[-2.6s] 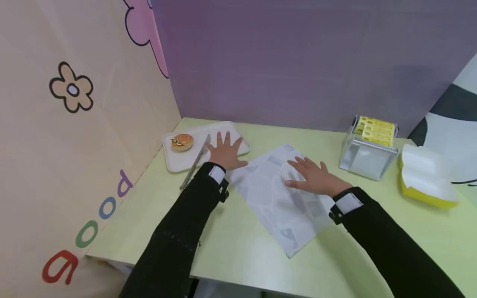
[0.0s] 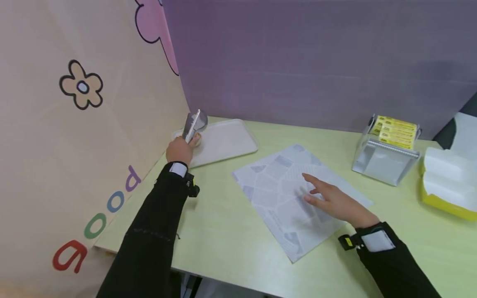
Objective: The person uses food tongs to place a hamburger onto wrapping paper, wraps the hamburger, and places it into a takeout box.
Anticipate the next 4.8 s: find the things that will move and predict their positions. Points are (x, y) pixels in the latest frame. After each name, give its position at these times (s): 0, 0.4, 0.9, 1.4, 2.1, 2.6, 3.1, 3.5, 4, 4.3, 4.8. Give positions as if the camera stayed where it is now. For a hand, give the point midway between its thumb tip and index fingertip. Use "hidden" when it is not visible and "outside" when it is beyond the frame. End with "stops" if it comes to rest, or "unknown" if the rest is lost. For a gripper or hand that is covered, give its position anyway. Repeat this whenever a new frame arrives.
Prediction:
metal food tongs: (190, 132) (173, 139) (175, 139) (178, 142) (175, 145) (178, 145) (193, 141) (212, 143) (238, 149) (253, 155) (269, 167)
sesame hamburger: (191, 139) (191, 139) (191, 139) (191, 139) (191, 139) (195, 137) (210, 135) (231, 140) (260, 151) (277, 161) (299, 181)
left hand: (193, 143) (175, 150) (178, 154) (178, 159) (176, 161) (177, 159) (191, 155) (208, 158) (231, 166) (244, 174) (260, 187)
right hand: (305, 187) (309, 186) (319, 190) stops

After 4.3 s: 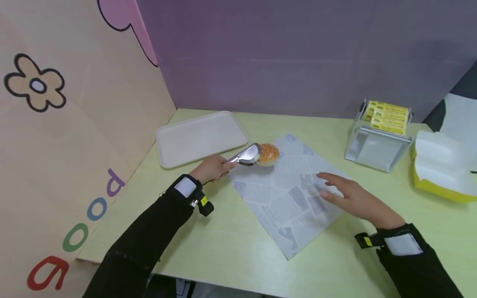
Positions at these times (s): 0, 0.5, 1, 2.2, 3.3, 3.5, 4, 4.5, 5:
metal food tongs: (236, 159) (254, 172) (255, 175) (252, 175) (195, 150) (191, 150) (187, 152) (186, 153) (178, 164)
sesame hamburger: (268, 155) (291, 175) (293, 181) (290, 180) stops
left hand: (233, 171) (251, 184) (252, 187) (253, 187) (200, 156) (195, 157) (191, 158) (190, 161) (202, 140)
right hand: (319, 185) (324, 184) (324, 185) (317, 187) (317, 186) (316, 186) (318, 185) (320, 184) (325, 172)

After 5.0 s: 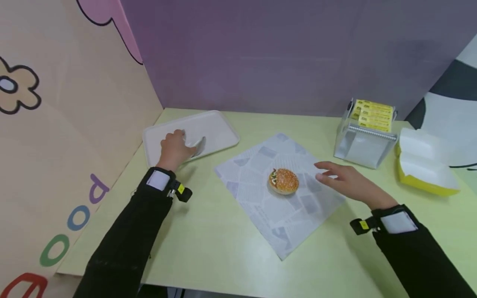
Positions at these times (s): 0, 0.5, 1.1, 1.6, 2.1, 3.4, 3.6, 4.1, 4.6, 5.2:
newsprint-patterned wrapping paper: (282, 198) (282, 198) (282, 198) (288, 205) (289, 204) (289, 203) (289, 203) (290, 207) (289, 210) (286, 204)
left hand: (193, 140) (231, 136) (256, 151) (256, 153) (274, 145) (285, 138) (290, 144) (294, 178) (290, 202) (293, 192)
right hand: (317, 170) (319, 156) (319, 154) (311, 154) (311, 155) (299, 140) (299, 147) (304, 177) (301, 202) (298, 213)

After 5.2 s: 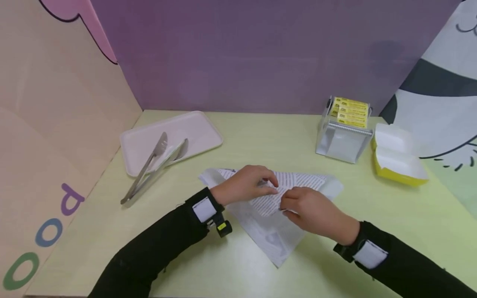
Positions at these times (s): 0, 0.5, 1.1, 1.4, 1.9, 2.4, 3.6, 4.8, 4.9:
newsprint-patterned wrapping paper: (273, 204) (273, 206) (272, 207) (273, 207) (275, 206) (275, 206) (277, 199) (272, 188) (272, 189)
right hand: (285, 212) (284, 217) (284, 221) (285, 236) (288, 237) (287, 222) (288, 204) (285, 183) (284, 183)

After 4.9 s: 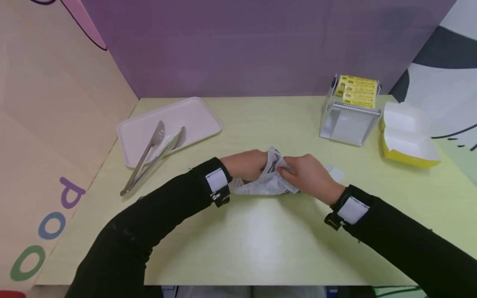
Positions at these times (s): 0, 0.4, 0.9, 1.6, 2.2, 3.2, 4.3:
left hand: (273, 172) (270, 155) (268, 157) (266, 170) (268, 170) (266, 176) (264, 174)
right hand: (284, 172) (282, 169) (281, 166) (278, 155) (277, 158) (279, 160) (270, 174)

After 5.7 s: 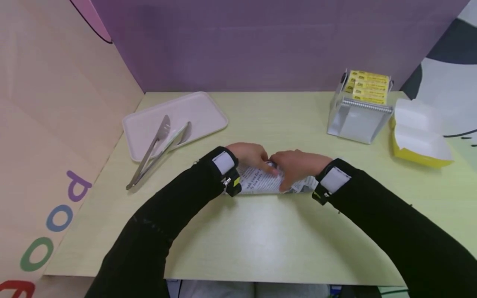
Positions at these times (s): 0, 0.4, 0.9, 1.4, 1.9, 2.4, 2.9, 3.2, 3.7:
newsprint-patterned wrapping paper: (271, 180) (271, 180) (271, 182) (273, 179) (278, 176) (282, 173) stops
right hand: (277, 178) (278, 174) (279, 175) (277, 174) (284, 163) (329, 144) (323, 148) (328, 143) (325, 128)

